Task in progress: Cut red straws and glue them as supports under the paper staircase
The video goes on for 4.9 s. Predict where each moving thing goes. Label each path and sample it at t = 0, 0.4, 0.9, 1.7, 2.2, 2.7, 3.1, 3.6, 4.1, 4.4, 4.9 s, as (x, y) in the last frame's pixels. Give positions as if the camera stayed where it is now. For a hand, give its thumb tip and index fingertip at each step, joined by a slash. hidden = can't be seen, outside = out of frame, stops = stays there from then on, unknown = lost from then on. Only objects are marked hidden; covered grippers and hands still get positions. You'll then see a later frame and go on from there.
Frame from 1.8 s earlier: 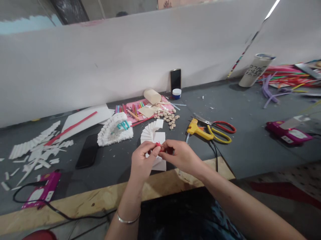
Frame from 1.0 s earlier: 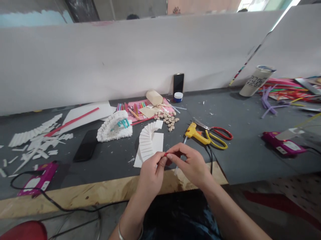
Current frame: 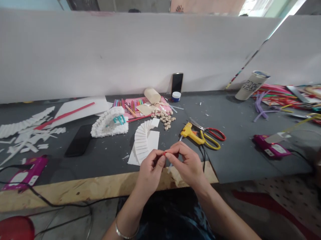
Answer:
short red straw piece: (164, 153) (167, 156) (166, 155) (159, 154) (167, 154) (162, 158) (166, 158) (172, 162) (178, 163) (180, 160) (180, 157)
scissors with red and yellow handles: (206, 134) (206, 134) (206, 134) (206, 134) (207, 131) (226, 128) (198, 180) (199, 185) (199, 183) (200, 179) (199, 170)
left hand: (166, 155)/(167, 159) (167, 158)/(169, 161) (168, 155)/(168, 162) (156, 145)/(158, 147) (168, 155)/(170, 160) (163, 159)/(165, 163) (166, 159)/(168, 165) (172, 164)/(176, 166) (179, 165)/(184, 169) (181, 161)/(186, 165) (185, 156)/(188, 162)
right hand: (168, 153)/(167, 156) (170, 155)/(170, 157) (170, 154)/(172, 158) (169, 161)/(168, 165) (213, 137)/(213, 136) (216, 132)/(218, 124) (187, 195)/(189, 175) (185, 193)/(189, 175) (185, 192)/(190, 176) (186, 181)/(196, 178) (187, 167)/(194, 169)

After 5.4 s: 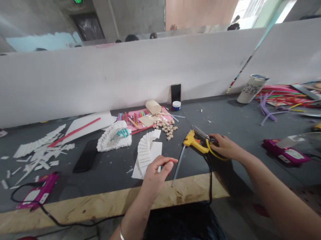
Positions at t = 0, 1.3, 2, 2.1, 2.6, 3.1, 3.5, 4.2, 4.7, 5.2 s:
short red straw piece: (175, 162) (160, 143) stops
white paper staircase on a card base: (146, 151) (151, 157) stops
left hand: (172, 162)/(177, 162) (149, 141)/(147, 134) (151, 144)/(150, 134) stops
right hand: (210, 143)/(209, 137) (160, 146)/(159, 146) (159, 143)/(160, 145) (159, 143)/(160, 145) (159, 142)/(159, 144) (159, 143)/(159, 143) stops

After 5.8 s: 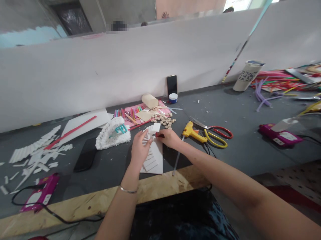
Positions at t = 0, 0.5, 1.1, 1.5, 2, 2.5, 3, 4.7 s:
short red straw piece: (159, 135) (159, 135) (159, 134) (159, 133) (159, 144) (164, 155) (164, 157) (164, 159)
white paper staircase on a card base: (152, 150) (152, 150) (152, 149) (152, 149) (144, 146) stops
left hand: (150, 139)/(147, 130) (150, 139)/(147, 130) (150, 138)/(146, 129) (149, 137)/(147, 129) (159, 146)/(159, 142) (164, 156)/(167, 158) (164, 158)/(167, 159) (166, 160)/(163, 166)
right hand: (159, 138)/(157, 138) (158, 138)/(157, 138) (160, 138)/(158, 137) (158, 136)/(158, 138) (162, 149)/(163, 151) (166, 160)/(172, 163) (169, 162)/(172, 163) (198, 138)/(196, 131)

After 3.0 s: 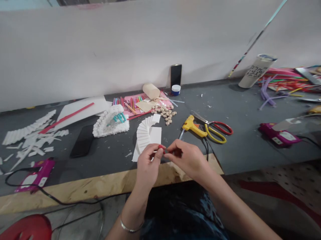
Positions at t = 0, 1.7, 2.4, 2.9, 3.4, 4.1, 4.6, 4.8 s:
short red straw piece: (162, 148) (162, 150) (154, 142) (156, 144) (157, 144) (158, 144) (158, 143) (152, 142)
yellow hot glue gun: (191, 125) (192, 125) (190, 136) (189, 152) (189, 153) (192, 150) (199, 123) (201, 112)
left hand: (163, 149)/(165, 150) (164, 151)/(161, 157) (157, 144)/(153, 148) (160, 145)/(155, 148) (162, 146)/(156, 149) (162, 145)/(156, 149) (161, 145)/(156, 150) (154, 144)/(153, 146)
right hand: (167, 154)/(170, 154) (197, 133)/(196, 125) unknown

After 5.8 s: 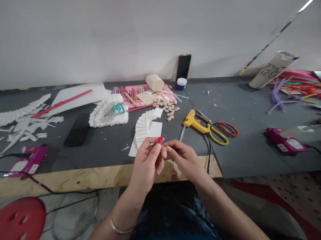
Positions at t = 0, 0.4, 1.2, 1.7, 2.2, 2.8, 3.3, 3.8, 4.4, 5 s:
short red straw piece: (160, 141) (168, 146) (170, 147) (170, 153) (171, 155) (172, 153) (174, 150) (188, 151) (235, 167) (234, 168)
left hand: (160, 143)/(162, 143) (168, 149)/(172, 143) (169, 151)/(170, 139) (157, 149)/(165, 141) (163, 155)/(173, 144) (164, 158)/(174, 146) (169, 160)/(169, 158) (185, 162)/(184, 169) (174, 161)/(173, 160) (173, 161)/(174, 160)
right hand: (165, 147)/(161, 149) (169, 149)/(167, 156) (170, 150)/(170, 154) (172, 148)/(173, 153) (172, 150)/(173, 155) (170, 151)/(172, 155) (173, 149)/(175, 152) (190, 153)/(187, 157) (238, 170)/(239, 176) (239, 173)/(242, 181)

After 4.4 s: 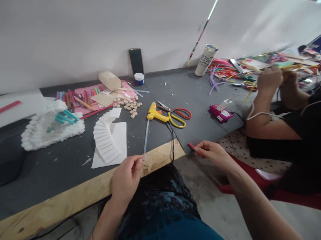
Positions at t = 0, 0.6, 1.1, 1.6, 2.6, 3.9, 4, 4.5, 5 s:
short red straw piece: (192, 146) (192, 147) (142, 140) (137, 141) (123, 130) (121, 124) stops
white paper staircase on a card base: (106, 136) (106, 136) (106, 136) (106, 136) (106, 136) (110, 142) stops
left hand: (140, 161)/(141, 159) (140, 161)/(142, 158) (127, 163)/(132, 161) (112, 163)/(117, 161) (86, 135)/(95, 139) (109, 125)/(104, 115) stops
right hand: (194, 148)/(196, 152) (195, 150)/(198, 155) (148, 141)/(151, 143) (142, 140)/(144, 144) (125, 133)/(123, 131) (120, 128)/(119, 129) stops

